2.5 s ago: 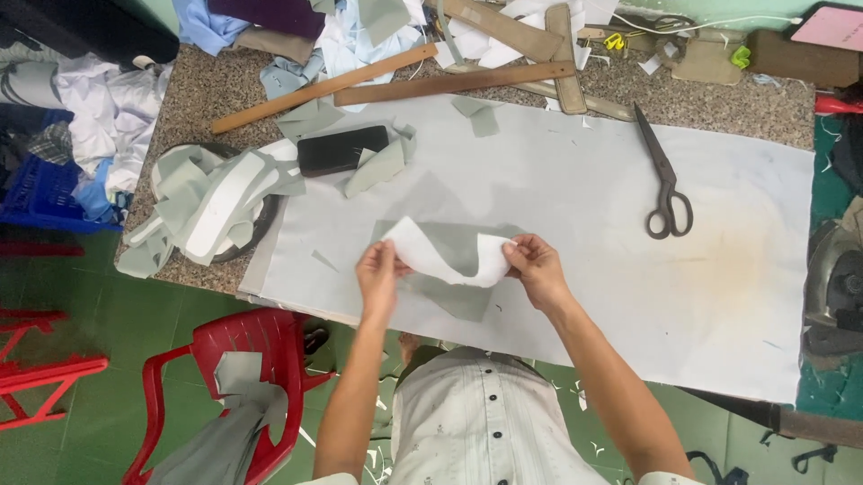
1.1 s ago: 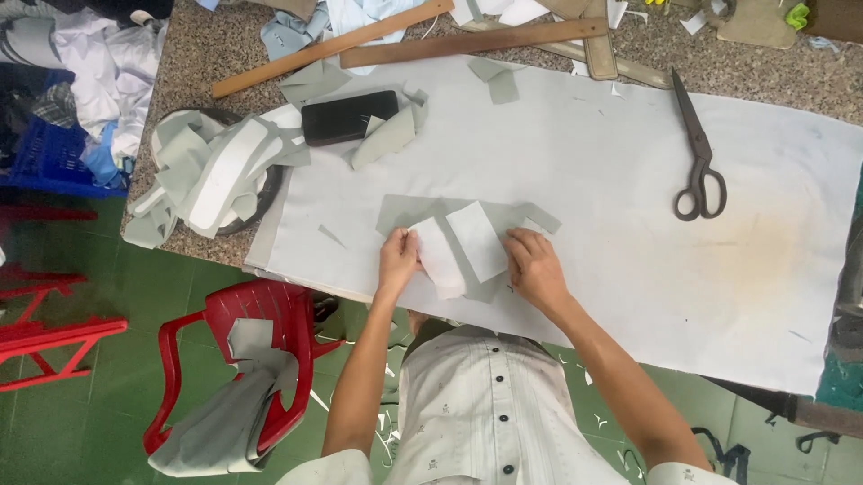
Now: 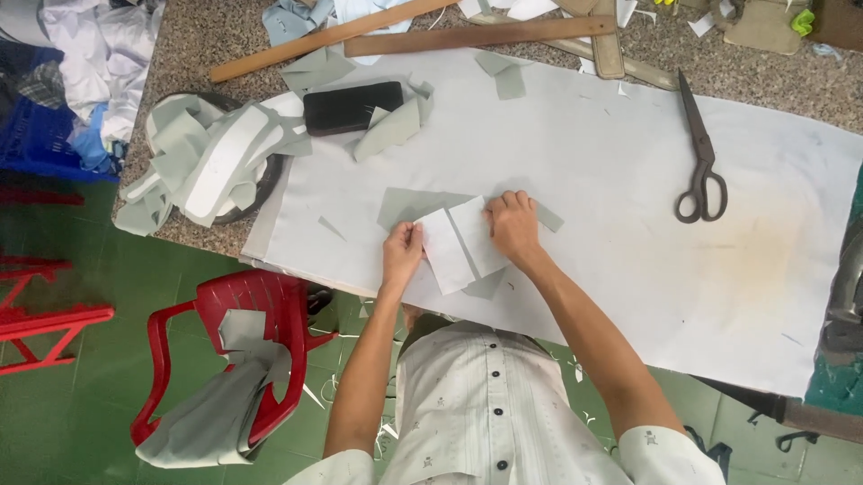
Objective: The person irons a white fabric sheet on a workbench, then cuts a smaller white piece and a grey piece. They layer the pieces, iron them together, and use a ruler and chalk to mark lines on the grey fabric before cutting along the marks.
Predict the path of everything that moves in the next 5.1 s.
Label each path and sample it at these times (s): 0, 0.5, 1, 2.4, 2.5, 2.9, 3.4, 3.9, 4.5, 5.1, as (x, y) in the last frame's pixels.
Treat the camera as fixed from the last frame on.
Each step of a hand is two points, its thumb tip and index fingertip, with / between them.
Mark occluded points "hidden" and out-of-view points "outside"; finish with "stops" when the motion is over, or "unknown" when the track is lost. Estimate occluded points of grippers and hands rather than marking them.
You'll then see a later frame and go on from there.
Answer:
white rectangular fabric piece: (445, 251) (446, 249) (427, 245) (376, 216) (379, 222) (383, 233) (383, 233) (383, 233) (383, 233) (397, 245)
white rectangular fabric piece: (479, 236) (480, 235) (477, 231) (490, 230) (490, 230) (493, 237) (514, 236) (488, 236) stops
left hand: (418, 227)/(422, 232) (419, 225)/(422, 230) (392, 229)/(398, 233) (443, 238)/(428, 204) (449, 248)/(431, 213) (473, 219)/(452, 211) (490, 223)/(485, 220) (461, 222)/(451, 225) (459, 223)/(451, 228) (391, 203)/(384, 201)
right hand: (488, 213)/(495, 211) (481, 206)/(490, 201) (476, 201)/(481, 199) (489, 318)/(486, 283) (498, 324)/(496, 286) (519, 274)/(526, 260) (513, 249)/(514, 240) (507, 250)/(518, 229) (515, 253)/(529, 229) (519, 247)/(537, 225)

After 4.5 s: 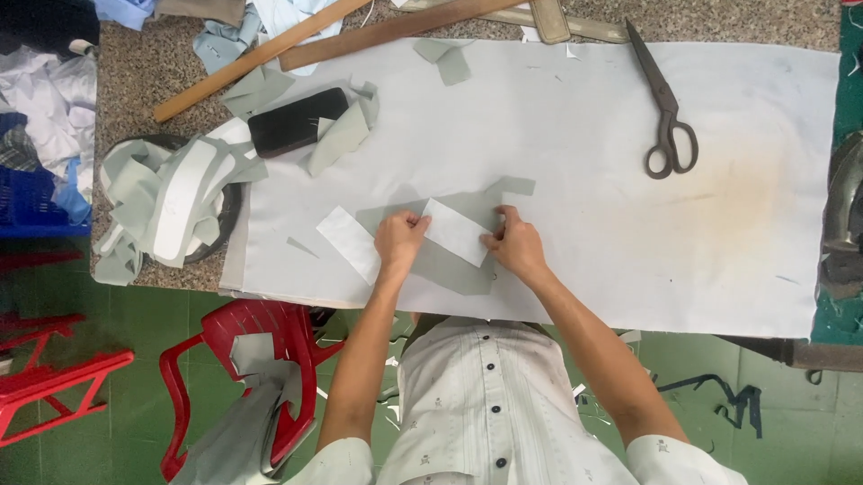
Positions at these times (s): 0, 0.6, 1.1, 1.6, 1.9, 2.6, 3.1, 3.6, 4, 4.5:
white rectangular fabric piece: (351, 242) (368, 254) (358, 246) (431, 281) (438, 286) (427, 257) (427, 257) (425, 258) (425, 258) (433, 263)
left hand: (427, 220)/(421, 226) (353, 214)/(346, 213) (333, 227)/(326, 230) (409, 270)/(405, 245) (404, 270)/(405, 270) (398, 244)/(390, 246) (397, 246)/(389, 249) (390, 244)/(383, 247) (400, 258)/(391, 248) (409, 243)/(399, 241)
right hand: (486, 242)/(497, 214) (489, 235)/(505, 210) (494, 222)/(510, 202) (437, 292)/(441, 285) (462, 294)/(460, 280) (455, 269)/(466, 242) (453, 272)/(465, 242) (458, 303)/(455, 274) (453, 317)/(452, 278) (469, 297)/(475, 263)

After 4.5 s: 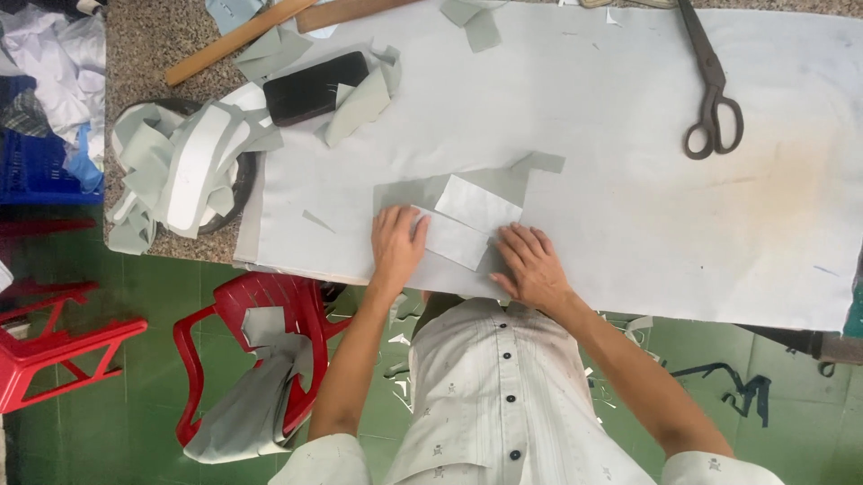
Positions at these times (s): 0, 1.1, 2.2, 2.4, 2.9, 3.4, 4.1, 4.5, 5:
steam iron: hidden hidden outside outside (786, 233) (589, 234) (591, 229) (503, 209) (493, 209)
left hand: (429, 218)/(418, 216) (443, 202)/(432, 206) (704, 268)/(697, 254) (680, 269)/(669, 243) (481, 267)/(467, 233) (407, 222)/(408, 181) (468, 227)/(466, 186) (458, 215)/(465, 178) (468, 225)/(470, 181)
right hand: (489, 276)/(496, 241) (488, 259)/(500, 215) outside outside (799, 219)/(838, 226) (585, 219)/(632, 209) (589, 211)/(623, 202) (500, 193)/(533, 197) (491, 188)/(512, 205)

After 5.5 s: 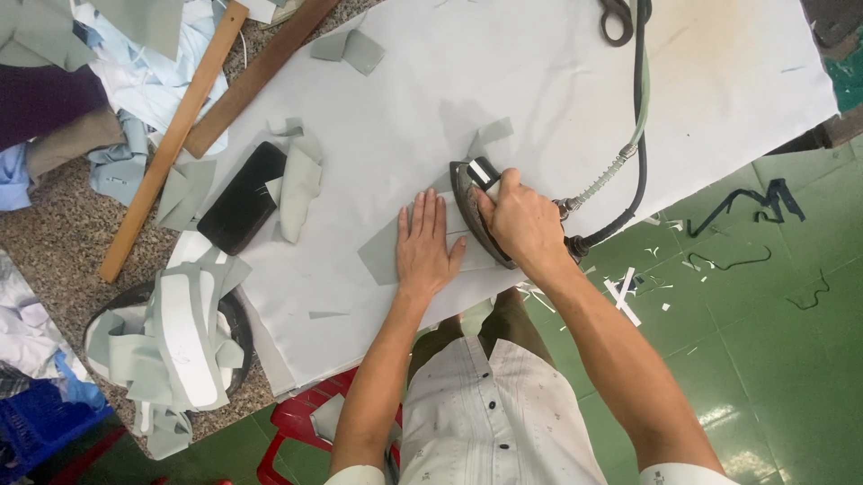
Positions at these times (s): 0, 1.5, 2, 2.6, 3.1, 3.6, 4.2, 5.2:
steam iron: (489, 213) (614, 146) (469, 232) (430, 239) (431, 239) (430, 241) (432, 240) (453, 241)
black rectangular block: (243, 198) (243, 198) (243, 198) (243, 198) (245, 188) (298, 226) (357, 239) (359, 237)
left hand: (465, 237)/(442, 197) (433, 281)/(391, 263) (412, 266)/(389, 229) (323, 226)/(281, 195) (254, 228)/(219, 187) (310, 270)/(278, 231) (377, 267)/(348, 236) (382, 264)/(349, 233)
right hand: (478, 194)/(505, 198) (606, 129)/(619, 107) (464, 215)/(494, 193) (418, 216)/(452, 222) (421, 215)/(450, 221) (421, 217)/(449, 212) (419, 223)/(453, 219) (435, 215)/(471, 201)

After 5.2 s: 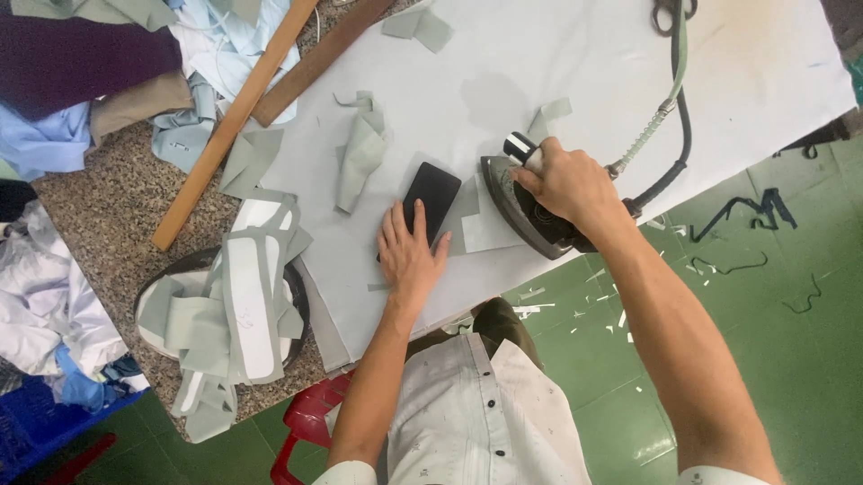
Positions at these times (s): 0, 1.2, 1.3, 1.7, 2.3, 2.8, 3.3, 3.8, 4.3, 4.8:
grey fabric piece: (471, 205) (471, 205) (471, 205) (471, 205) (471, 205) (471, 205) (471, 205) (471, 205) (471, 205) (515, 201)
steam iron: (531, 205) (523, 191) (521, 192) (518, 188) (522, 185) (525, 177) (524, 179) (660, 95) (655, 76) (660, 66)
black rectangular block: (426, 207) (400, 261) (399, 260) (380, 261) (376, 261) (453, 278) (447, 277) (545, 200) (433, 111) (419, 107)
left hand: (447, 235)/(417, 203) (429, 258)/(394, 265) (428, 258)/(393, 265) (406, 262)/(373, 263) (402, 260)/(369, 262) (480, 291)/(448, 280) (472, 295)/(443, 275) (550, 222)/(567, 185) (504, 125)/(504, 101) (544, 147)/(536, 140)
right hand: (518, 178)/(549, 166) (504, 207)/(494, 170) (502, 204)/(495, 171) (499, 199)/(512, 171) (499, 196)/(508, 169) (506, 199)/(510, 175) (501, 193)/(495, 168) (646, 68)/(673, 48) (644, 41)/(671, 24) (670, 121)/(683, 55)

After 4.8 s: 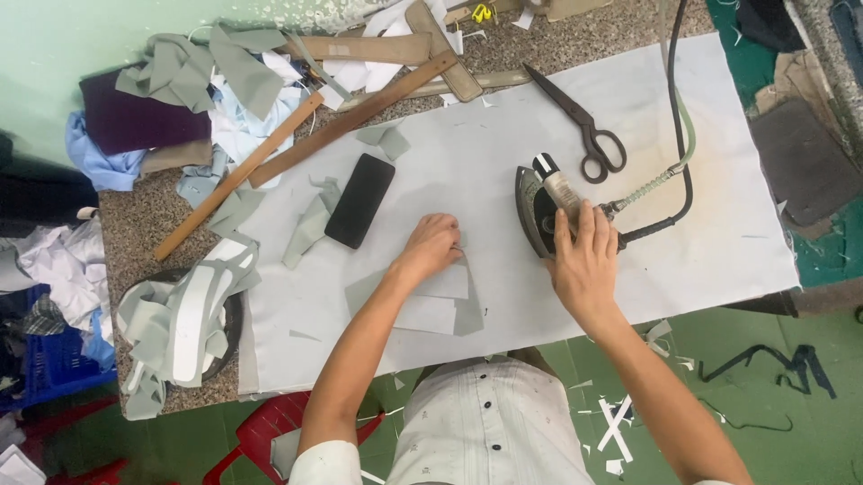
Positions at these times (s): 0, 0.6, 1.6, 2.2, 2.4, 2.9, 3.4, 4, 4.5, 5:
white rectangular fabric piece: (425, 314) (415, 240) (411, 298) (417, 309) stops
white rectangular fabric piece: (444, 282) (442, 204) (426, 263) (430, 276) (430, 276) (430, 276) (430, 276) hidden hidden hidden
grey fabric piece: (431, 294) (420, 217) (423, 282) (428, 311) stops
steam iron: (550, 216) (558, 221) (558, 221) (551, 217) (557, 213) (565, 218) (523, 234) (427, 270) stops
black rectangular block: (360, 201) (360, 201) (360, 201) (360, 201) (363, 194) (388, 206) (358, 288) (304, 302) stops
left hand: (459, 255)/(456, 247) (367, 261)/(373, 272) (374, 332)/(377, 335) (369, 257)/(348, 240) (396, 220)/(365, 194) (406, 228)/(381, 201) (375, 299)/(356, 280) (323, 307)/(298, 297) (322, 307)/(297, 296) (322, 307)/(290, 298)
right hand: (556, 263)/(562, 212) (457, 252)/(435, 242) (477, 285)/(481, 282) (555, 245)/(562, 224) (562, 260)/(586, 211) (542, 192)/(568, 174) (490, 235)/(502, 204) (387, 282)/(404, 261) (384, 281)/(403, 261) (378, 286)/(404, 263)

